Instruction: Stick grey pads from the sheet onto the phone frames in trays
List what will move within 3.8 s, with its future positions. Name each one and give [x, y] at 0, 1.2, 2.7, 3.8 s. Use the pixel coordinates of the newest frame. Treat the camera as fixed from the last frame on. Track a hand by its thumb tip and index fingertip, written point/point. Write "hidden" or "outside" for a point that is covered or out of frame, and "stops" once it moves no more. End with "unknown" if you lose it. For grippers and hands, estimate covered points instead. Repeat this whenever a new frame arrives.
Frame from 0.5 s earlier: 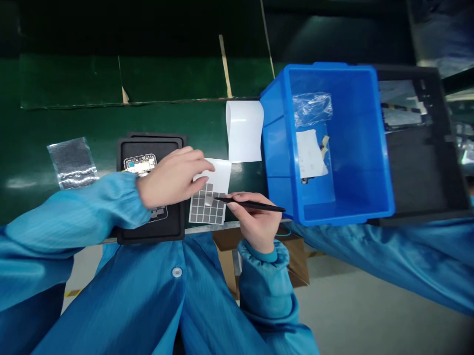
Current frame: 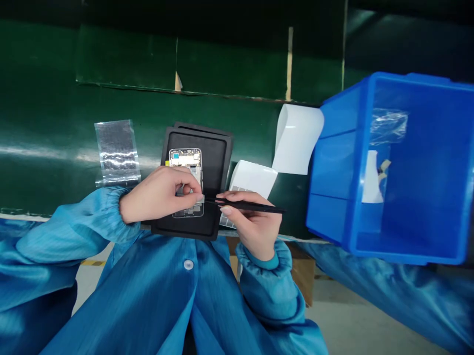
black tweezers: [244, 205] [228, 186] [212, 169] [221, 173]
small grey pad: [201, 199] [187, 186] [185, 170] hidden
left hand: [201, 194]/[200, 200] [166, 185]/[167, 186] [173, 191]/[173, 174] [178, 191]/[184, 170]
right hand: [220, 203]/[227, 198] [201, 186]/[208, 182] [191, 170]/[193, 168] [198, 172]/[201, 169]

